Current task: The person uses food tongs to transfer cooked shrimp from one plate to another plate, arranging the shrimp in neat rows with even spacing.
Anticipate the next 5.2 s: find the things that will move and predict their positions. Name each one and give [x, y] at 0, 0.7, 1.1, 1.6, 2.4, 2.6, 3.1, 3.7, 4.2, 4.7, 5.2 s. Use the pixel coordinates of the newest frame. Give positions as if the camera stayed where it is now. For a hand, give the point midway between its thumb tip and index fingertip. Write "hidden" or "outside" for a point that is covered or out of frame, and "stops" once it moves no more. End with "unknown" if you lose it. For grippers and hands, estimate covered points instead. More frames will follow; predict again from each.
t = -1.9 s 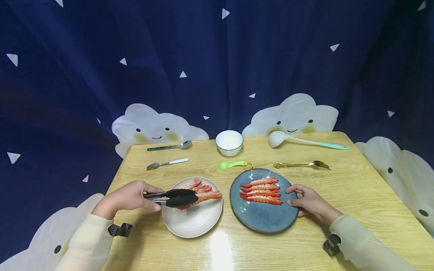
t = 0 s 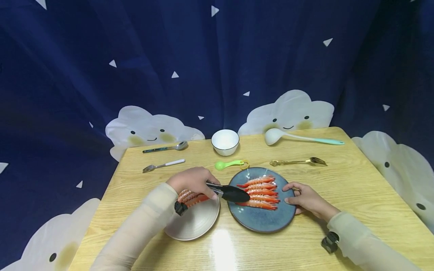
black-tipped metal tongs: [222, 191] [233, 200] [237, 203] [237, 200] [220, 190] [205, 186] [171, 195] [165, 205] [159, 210] [159, 207] [177, 199]
red-orange cooked shrimp: [193, 202] [193, 202] [193, 202] [193, 202] [193, 202] [193, 202] [193, 202] [196, 211] [195, 209] [197, 205] [213, 202]
left hand: [220, 193] [233, 200] [237, 204] [237, 200] [219, 193] [205, 188] [172, 198] [167, 208] [159, 214] [158, 210] [176, 203]

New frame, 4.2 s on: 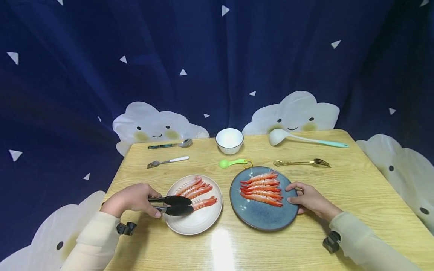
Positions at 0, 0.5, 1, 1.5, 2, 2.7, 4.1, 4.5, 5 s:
black-tipped metal tongs: [163, 205] [164, 202] [181, 194] [222, 192] [229, 189] [230, 184] [225, 181] [199, 181] [171, 191]
red-orange cooked shrimp: [199, 205] [201, 200] [217, 198] [255, 207] [260, 204] stops
left hand: [163, 209] [163, 204] [181, 198] [219, 191] [227, 188] [229, 184] [223, 182] [198, 183] [169, 193]

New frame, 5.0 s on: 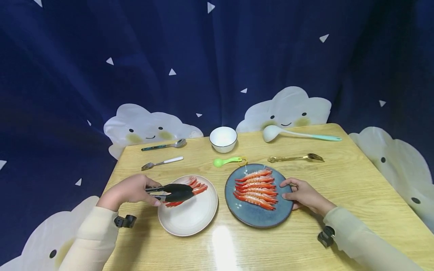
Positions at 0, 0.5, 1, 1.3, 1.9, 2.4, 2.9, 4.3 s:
black-tipped metal tongs: [164, 193] [165, 197] [160, 202] [160, 202] [165, 188] [184, 181] [217, 190] [221, 188]
red-orange cooked shrimp: [192, 193] [192, 199] [193, 202] [193, 202] [198, 190] [219, 186] [250, 199] [254, 204]
left hand: [163, 195] [164, 199] [160, 204] [160, 205] [163, 192] [182, 184] [215, 190] [218, 185]

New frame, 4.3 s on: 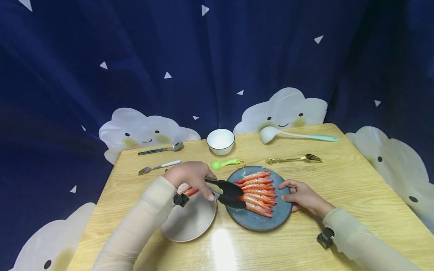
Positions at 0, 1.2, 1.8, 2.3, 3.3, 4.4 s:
black-tipped metal tongs: [220, 191] [235, 203] [217, 188] [169, 189] [155, 205] [155, 202]
red-orange cooked shrimp: [189, 193] [189, 193] [189, 193] [189, 193] [180, 206] [183, 203]
left hand: [217, 189] [235, 203] [215, 190] [170, 191] [154, 207] [154, 204]

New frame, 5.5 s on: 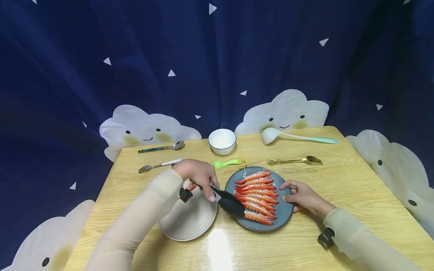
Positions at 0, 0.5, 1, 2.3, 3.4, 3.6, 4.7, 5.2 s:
black-tipped metal tongs: [219, 196] [219, 189] [223, 195] [230, 199] [153, 192] [151, 193] [154, 201] [153, 197]
red-orange cooked shrimp: [190, 188] [190, 188] [190, 188] [190, 188] [190, 188] [190, 188] [181, 203] [183, 200]
left hand: [217, 197] [216, 188] [221, 194] [229, 199] [154, 193] [151, 194] [154, 202] [153, 198]

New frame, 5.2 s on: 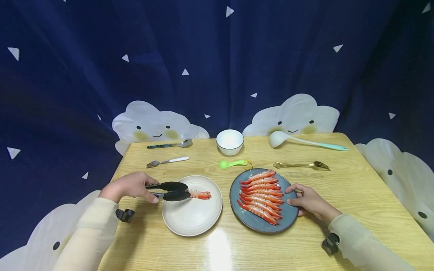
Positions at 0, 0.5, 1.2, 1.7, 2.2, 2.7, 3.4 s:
black-tipped metal tongs: [161, 191] [160, 194] [195, 195] [225, 196] [225, 185] [234, 196] [200, 166]
red-orange cooked shrimp: [192, 194] [193, 193] [229, 210] [254, 220] [257, 215] [260, 218] [256, 216]
left hand: [161, 192] [160, 195] [192, 196] [225, 195] [224, 185] [233, 194] [201, 169]

